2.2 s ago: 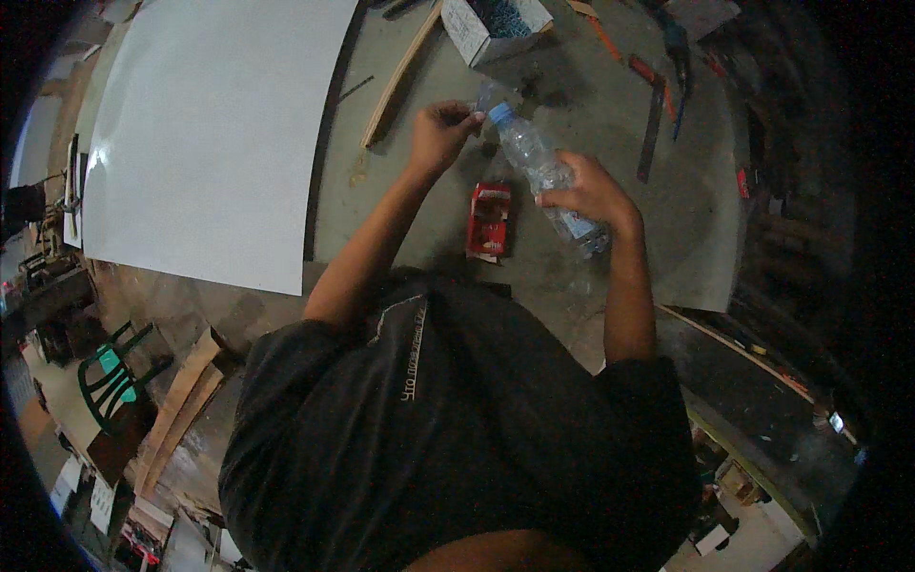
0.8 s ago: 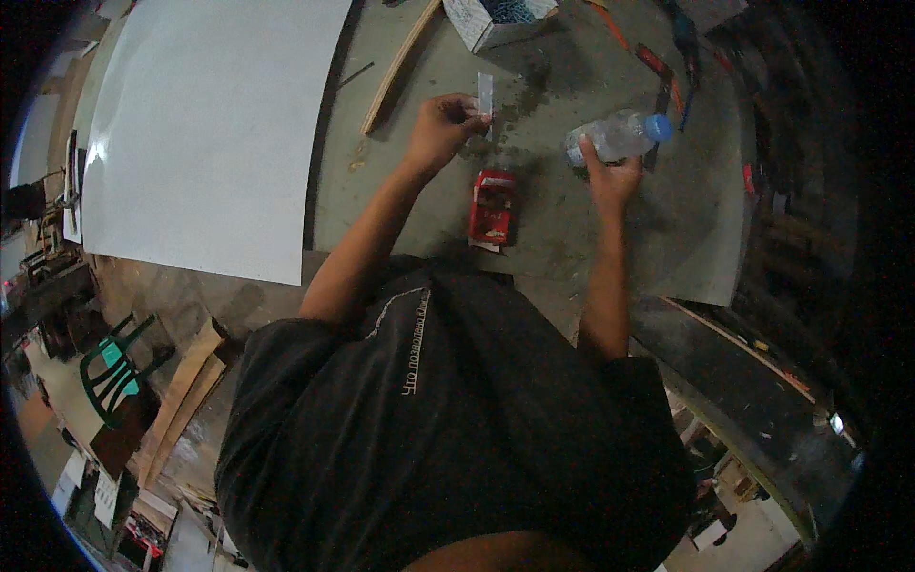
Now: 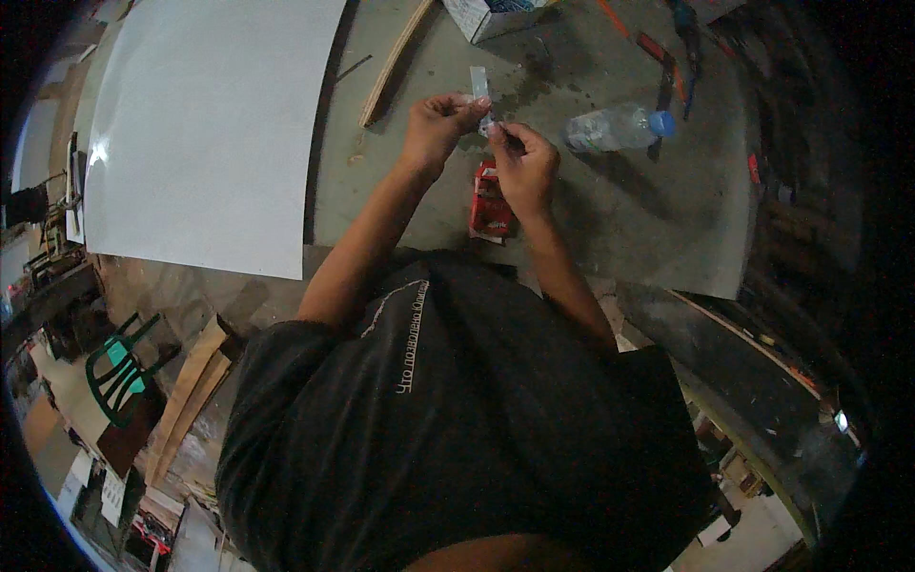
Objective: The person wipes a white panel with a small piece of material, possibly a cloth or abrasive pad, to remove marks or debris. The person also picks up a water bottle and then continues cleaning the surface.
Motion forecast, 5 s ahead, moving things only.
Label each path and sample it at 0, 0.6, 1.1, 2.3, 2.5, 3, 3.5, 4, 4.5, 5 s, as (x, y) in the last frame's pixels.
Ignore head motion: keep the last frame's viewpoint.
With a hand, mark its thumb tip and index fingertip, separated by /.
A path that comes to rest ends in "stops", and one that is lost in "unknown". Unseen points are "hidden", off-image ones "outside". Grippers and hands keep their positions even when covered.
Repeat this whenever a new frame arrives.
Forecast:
thin metal scraper blade: (482, 97) (483, 108) (489, 103) (459, 103) (443, 81) (468, 127) (449, 127) (276, 191) (141, 261) (114, 198)
small white wad of cloth: (465, 100) (435, 53) (473, 104) (429, 47) (408, 51) (359, 62) (228, 329) (227, 343) (226, 353) (226, 360)
left hand: (483, 106)/(481, 111) (447, 57)/(453, 55) (496, 114)/(492, 120) (431, 61)/(434, 76) (414, 31)/(419, 28) (379, 66)/(386, 64) (234, 323)/(235, 329) (390, 390)/(390, 398) (245, 349)/(250, 351) (225, 356)/(230, 363)
right hand: (489, 129)/(497, 130) (488, 144)/(493, 150) (494, 157)/(500, 169) (505, 177)/(516, 190) (513, 170)/(516, 183) (494, 166)/(505, 171) (463, 174)/(469, 168) (294, 233)/(300, 204) (148, 281)/(149, 264) (114, 203)/(121, 200)

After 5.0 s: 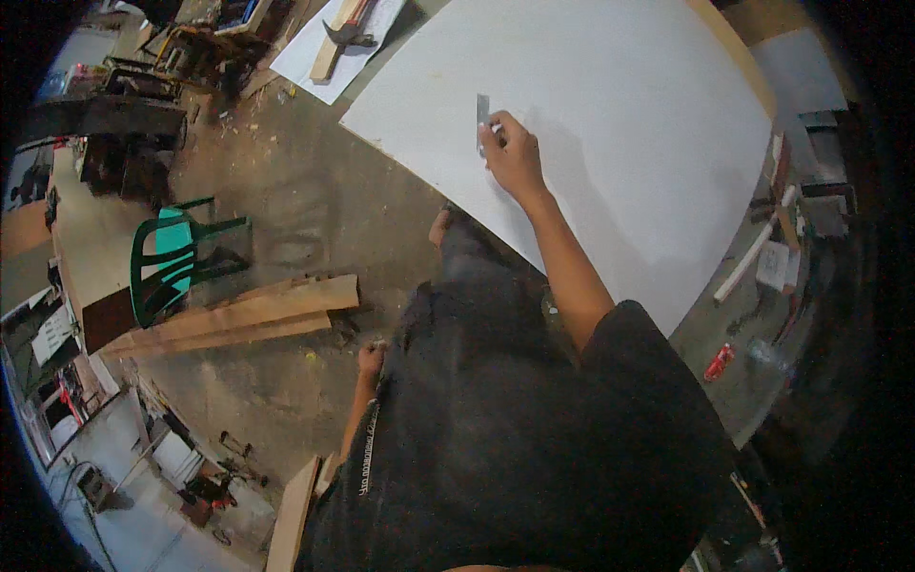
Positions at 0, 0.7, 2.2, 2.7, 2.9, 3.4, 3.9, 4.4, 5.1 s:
thin metal scraper blade: (483, 122) (463, 74) (442, 77) (416, 102) (421, 115) (451, 76) (444, 67) (449, 78) (475, 120)
small white wad of cloth: (380, 346) (312, 191) (314, 224) (321, 218) (317, 212) (322, 193) (338, 183) (315, 204) hidden
left hand: (384, 342)/(384, 351) (313, 186)/(315, 192) (320, 221)/(319, 225) (324, 216)/(324, 220) (321, 210)/(323, 214) (325, 192)/(327, 194) (340, 184)/(341, 187) (319, 200)/(318, 205) (419, 128)/(431, 90)
right hand: (485, 130)/(488, 133) (464, 76)/(471, 76) (448, 84)/(446, 74) (426, 106)/(423, 98) (436, 119)/(435, 115) (451, 88)/(454, 85) (445, 77)/(445, 79) (447, 89)/(445, 88) (474, 127)/(480, 131)

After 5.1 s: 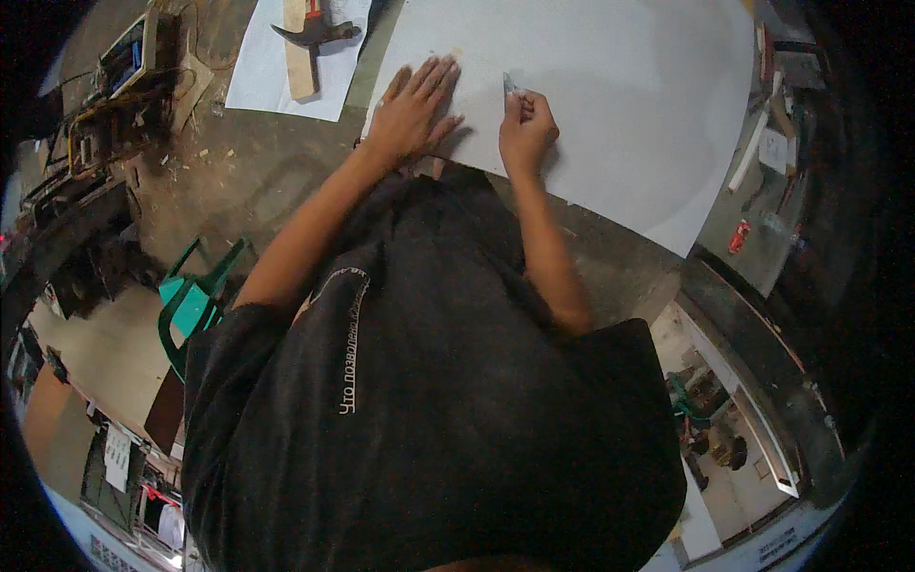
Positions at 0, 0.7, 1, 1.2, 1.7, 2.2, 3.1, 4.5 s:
thin metal scraper blade: (509, 86) (463, 41) (463, 42) (464, 40) (452, 64) (465, 37) (459, 34) (454, 18)
left hand: (457, 111)/(456, 65) (441, 113)/(432, 68) (433, 119)/(413, 75) (432, 124)/(412, 78) (432, 115)/(410, 71) unknown
right hand: (512, 95)/(516, 96) (467, 43)/(480, 44) (466, 44)/(475, 44) (467, 44)/(476, 44) (462, 64)/(466, 63) (468, 38)/(474, 36) (464, 33)/(470, 35) (458, 20)/(463, 19)

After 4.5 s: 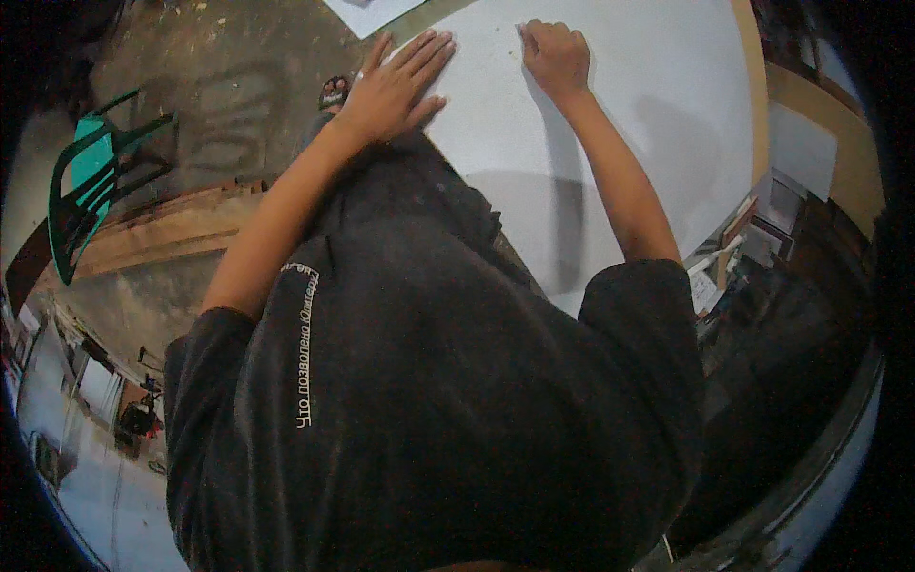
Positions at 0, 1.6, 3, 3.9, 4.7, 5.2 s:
thin metal scraper blade: (522, 30) (497, 61) (434, 146) (420, 123) (421, 126) (432, 187)
left hand: (441, 96)/(452, 45) (367, 115)/(423, 84) (390, 95)/(441, 74) (389, 104)/(449, 80) (383, 108)/(451, 78) (353, 123)/(422, 99)
right hand: (523, 34)/(529, 36) (501, 66)/(502, 75) (431, 145)/(411, 151) (414, 124)/(401, 133) (412, 124)/(398, 133) (424, 189)/(405, 188)

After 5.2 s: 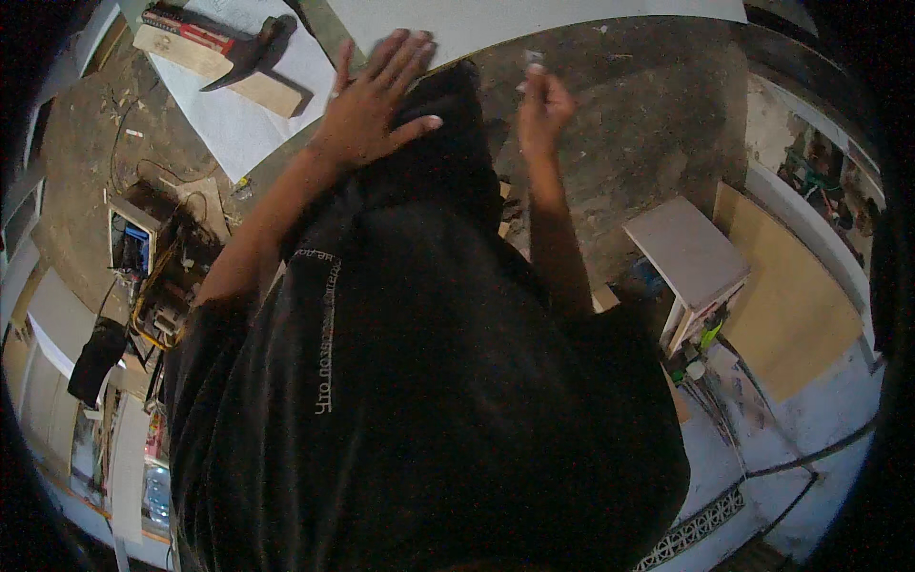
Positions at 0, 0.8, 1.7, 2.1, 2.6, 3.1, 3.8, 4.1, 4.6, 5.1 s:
thin metal scraper blade: (533, 60) (482, 34) (435, 58) (476, 64) outside outside hidden hidden outside outside
left hand: (436, 117)/(429, 45) (418, 100)/(413, 46) (415, 86)/(407, 34) outside (476, 65)/outside outside outside stops
right hand: (533, 69)/(524, 85) (482, 44)/(491, 31) (438, 68)/(443, 57) (479, 71)/(479, 61) outside outside unknown

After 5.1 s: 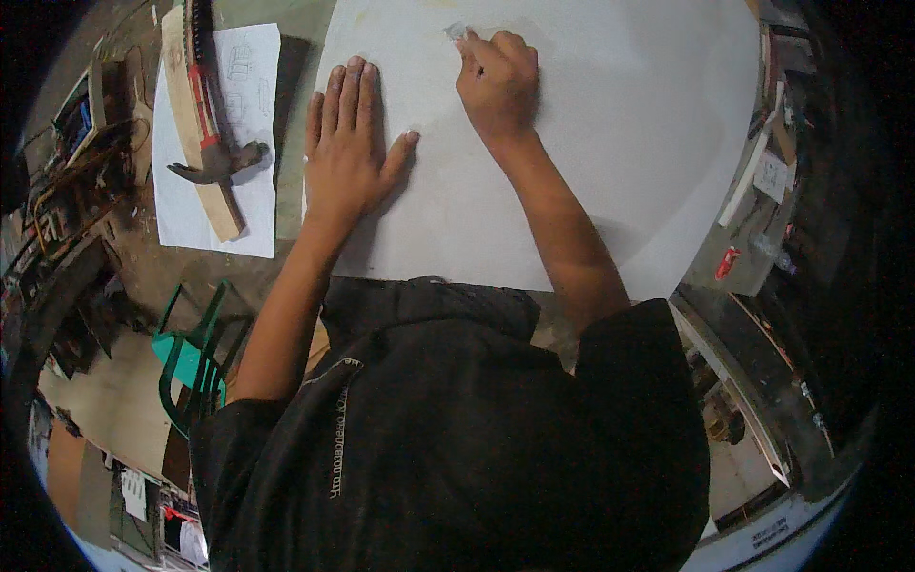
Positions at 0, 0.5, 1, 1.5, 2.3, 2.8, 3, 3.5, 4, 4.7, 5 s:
thin metal scraper blade: (457, 33) (424, 25) (388, 18) (349, 14) (346, 30) (354, 20) (452, 3) (544, 5) outside outside outside
left hand: (411, 130)/(370, 66) (412, 127)/(356, 63) (388, 118)/(333, 69) (383, 114)/(318, 70) (386, 113)/(309, 70) (387, 112)/(320, 71) (400, 113)/(339, 62) outside outside outside outside
right hand: (471, 43)/(471, 40) outside outside (366, 9)/(377, 9) (365, 22)/(362, 23) (366, 21)/(366, 16) (459, 8)/(473, 11) (544, 13)/(551, 27) outside outside outside

